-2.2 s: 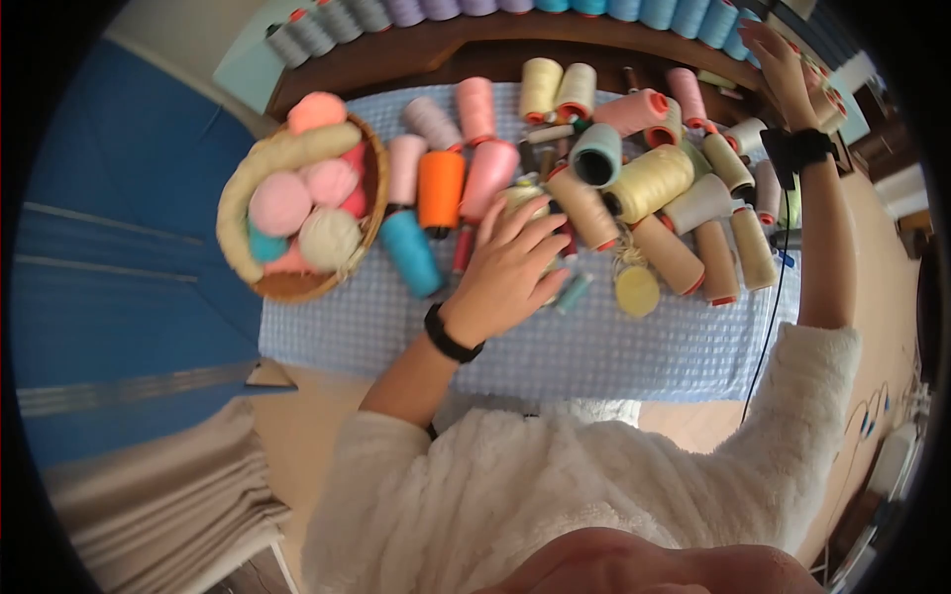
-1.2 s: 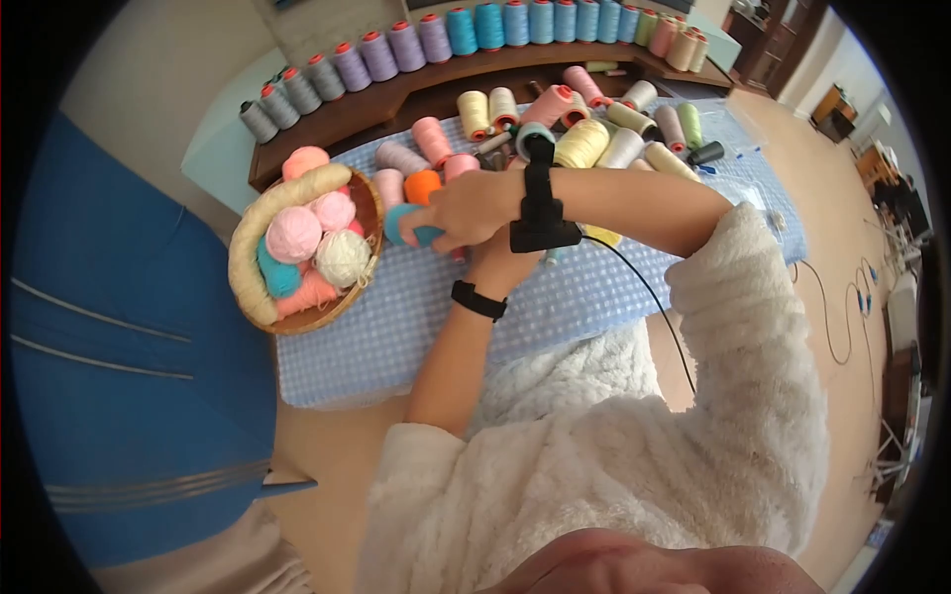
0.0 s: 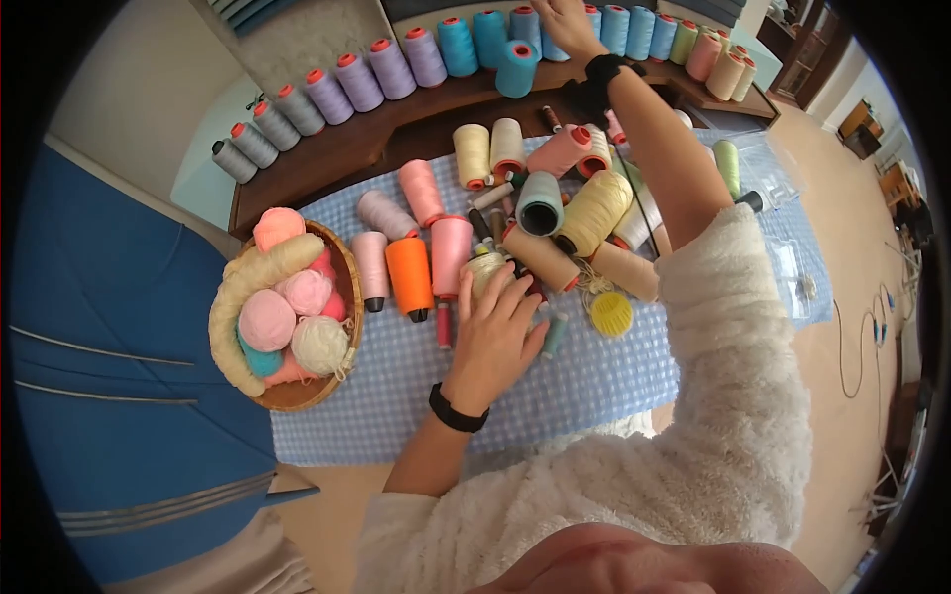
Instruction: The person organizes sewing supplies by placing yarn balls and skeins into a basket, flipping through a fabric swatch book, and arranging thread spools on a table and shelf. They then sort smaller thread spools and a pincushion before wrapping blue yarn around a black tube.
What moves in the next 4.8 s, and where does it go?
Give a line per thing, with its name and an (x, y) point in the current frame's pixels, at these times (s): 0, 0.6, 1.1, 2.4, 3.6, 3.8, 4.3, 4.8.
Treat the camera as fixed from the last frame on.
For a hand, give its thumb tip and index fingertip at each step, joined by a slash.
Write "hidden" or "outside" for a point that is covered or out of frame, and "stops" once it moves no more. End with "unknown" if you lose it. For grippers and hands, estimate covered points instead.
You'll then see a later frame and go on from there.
turquoise thread cone: (516, 68) (516, 68) (516, 68) (527, 39) stops
light blue thread cone: (526, 27) (527, 42) (544, 43) (556, 34) stops
light blue thread cone: (554, 42) (558, 36) (558, 36) (558, 36) (588, 29) (588, 28) (585, 30) (591, 37)
right hand: (522, 8)/outside (524, 38)/(517, 8) (535, 37)/(522, 17) (525, 55)/(551, 57) (562, 63)/(570, 61) (576, 53)/(578, 53) (574, 65)/(576, 60) (644, 95)/(649, 91)

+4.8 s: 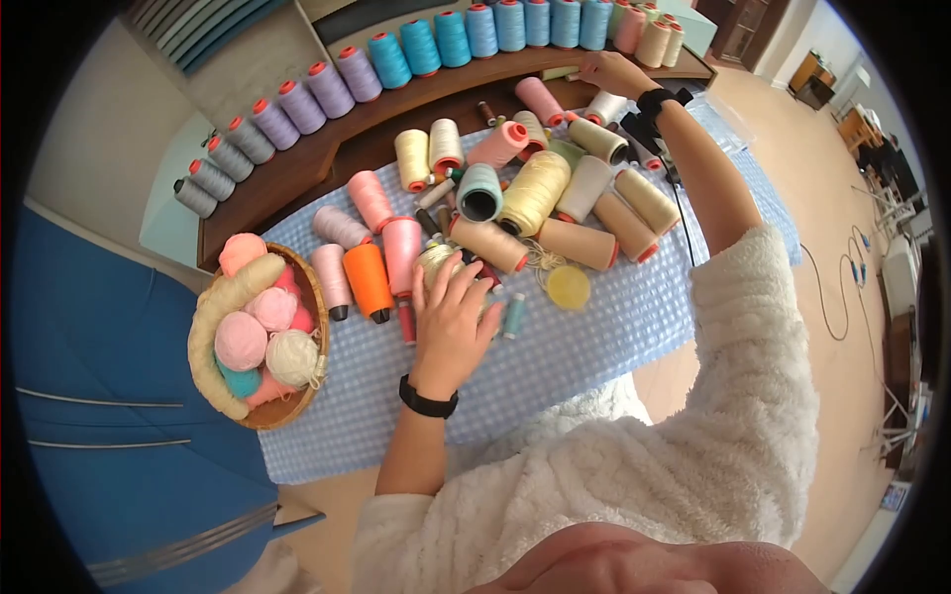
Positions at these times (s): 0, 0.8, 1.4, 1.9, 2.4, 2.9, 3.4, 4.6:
mint green thread cone: (478, 193) (478, 193) (478, 193) (478, 193) (478, 193) (478, 193) (470, 197) (676, 106)
right hand: (573, 75)/(578, 71) (567, 46)/(573, 44) (587, 41)/(588, 45) (583, 49)/(588, 53) (563, 77)/(557, 72) (513, 160)/(476, 139) (491, 211)/(447, 180) (673, 87)/(687, 68)

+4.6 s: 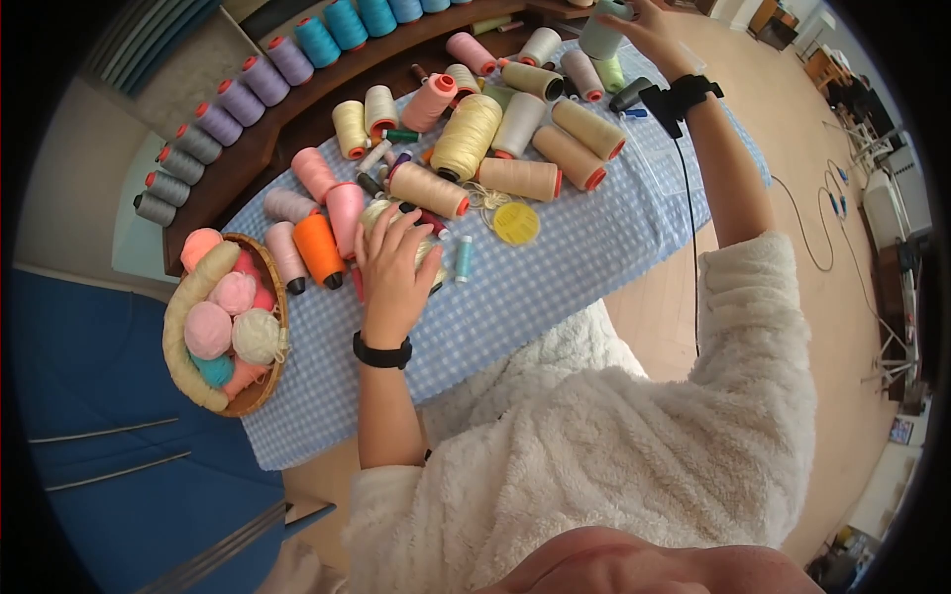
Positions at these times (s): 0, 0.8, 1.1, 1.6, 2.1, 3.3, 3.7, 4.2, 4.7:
mint green thread cone: (602, 31) (654, 48) (644, 56) (640, 65) stops
peach thread cone: (428, 190) (428, 190) (428, 190) (428, 190) (428, 190) (421, 186) (481, 94) (519, 145) (530, 145)
right hand: (597, 14)/outside (658, 37)/(669, 23) (647, 44)/(660, 30) (633, 52)/(638, 38) (577, 72)/(574, 42) (411, 195)/(396, 172) (469, 118)/(457, 75) (511, 143)/(490, 95) (477, 112)/(477, 88)

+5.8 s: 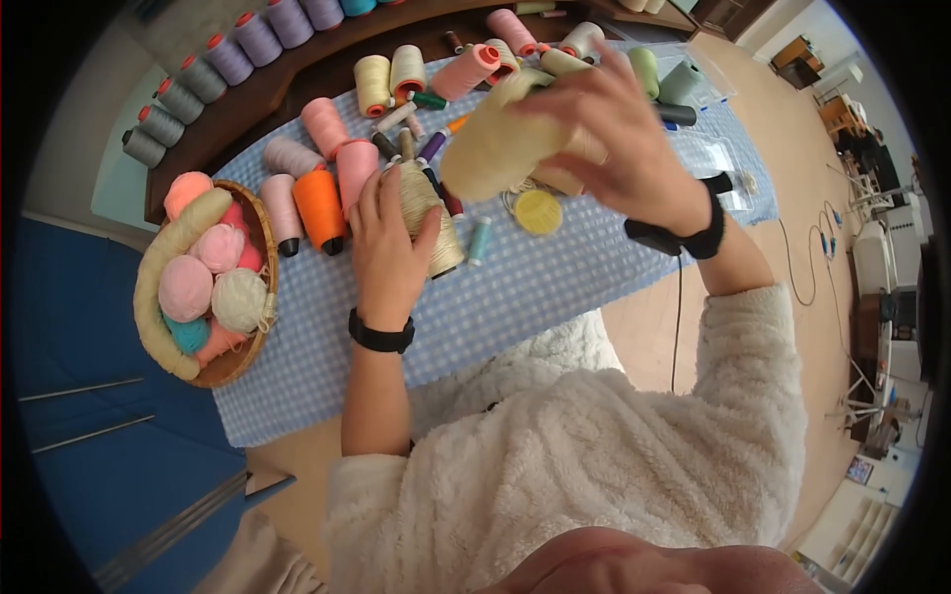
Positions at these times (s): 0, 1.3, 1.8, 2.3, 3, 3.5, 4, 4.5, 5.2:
mint green thread cone: (679, 82) (679, 82) (683, 83) (691, 28) outside outside outside (600, 4) outside
large pale yellow thread cone: (505, 141) (734, 110) (745, 99) stops
right hand: (552, 147)/(530, 92) (740, 100)/(748, 81) (680, 91)/(676, 58) (702, 36)/(699, 33) outside outside outside outside outside

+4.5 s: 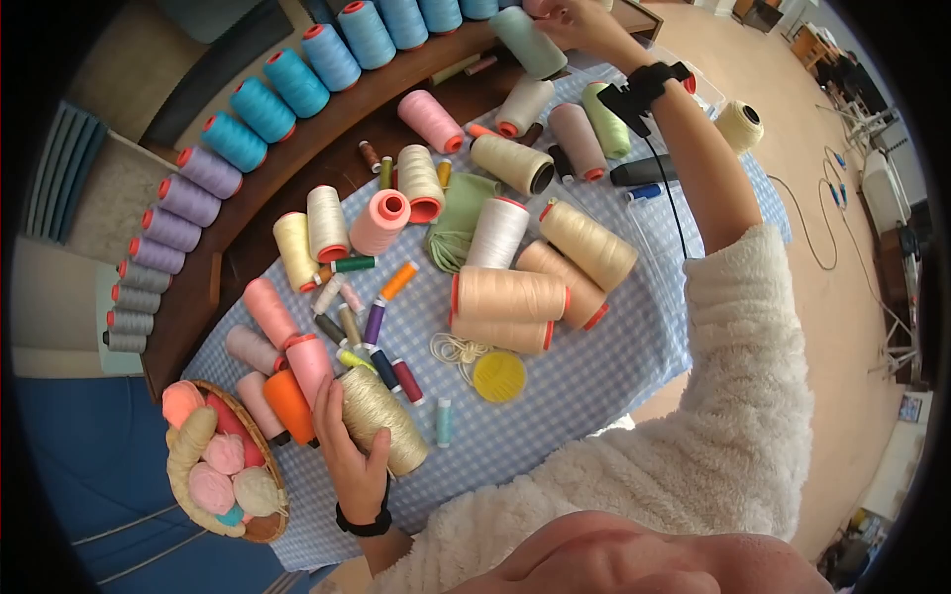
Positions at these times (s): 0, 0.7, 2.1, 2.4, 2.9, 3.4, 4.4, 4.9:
mint green thread cone: (528, 42) (579, 10) hidden (603, 6) (603, 6) (603, 6) (603, 6) (566, 7)
salmon pink thread cone: (541, 6) (541, 8) (546, 10) (585, 6) (634, 5) (631, 4) outside outside
right hand: (539, 29)/(546, 4) (562, 3)/outside outside outside outside outside outside outside

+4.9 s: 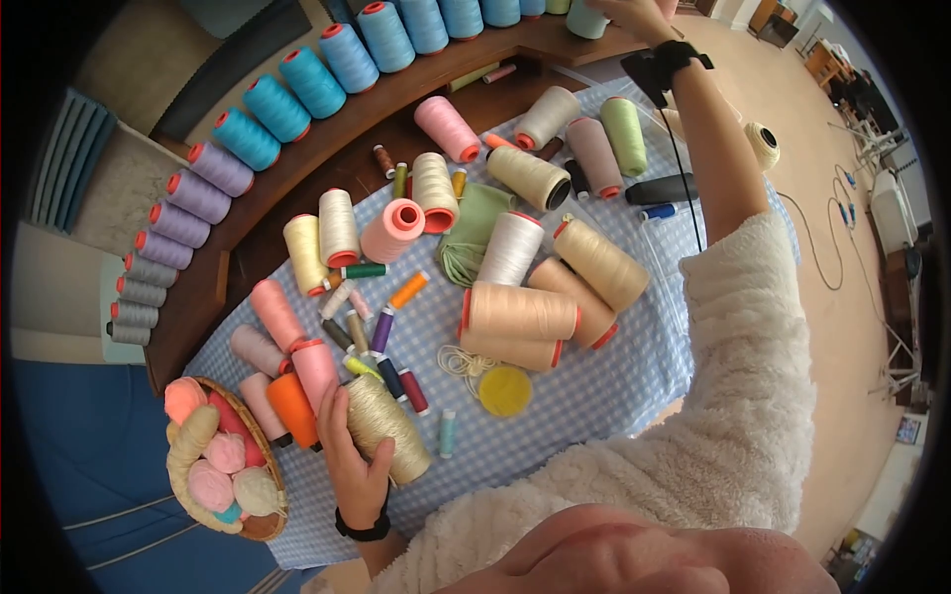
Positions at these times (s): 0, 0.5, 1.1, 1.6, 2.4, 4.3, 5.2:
mint green thread cone: (588, 18) (557, 15) (555, 18) (563, 18) hidden hidden hidden
light green thread cone: hidden hidden hidden hidden (617, 13) (695, 65) (695, 65)
right hand: (591, 2)/outside outside outside outside (560, 7)/(561, 8) outside (304, 487)/(288, 445)

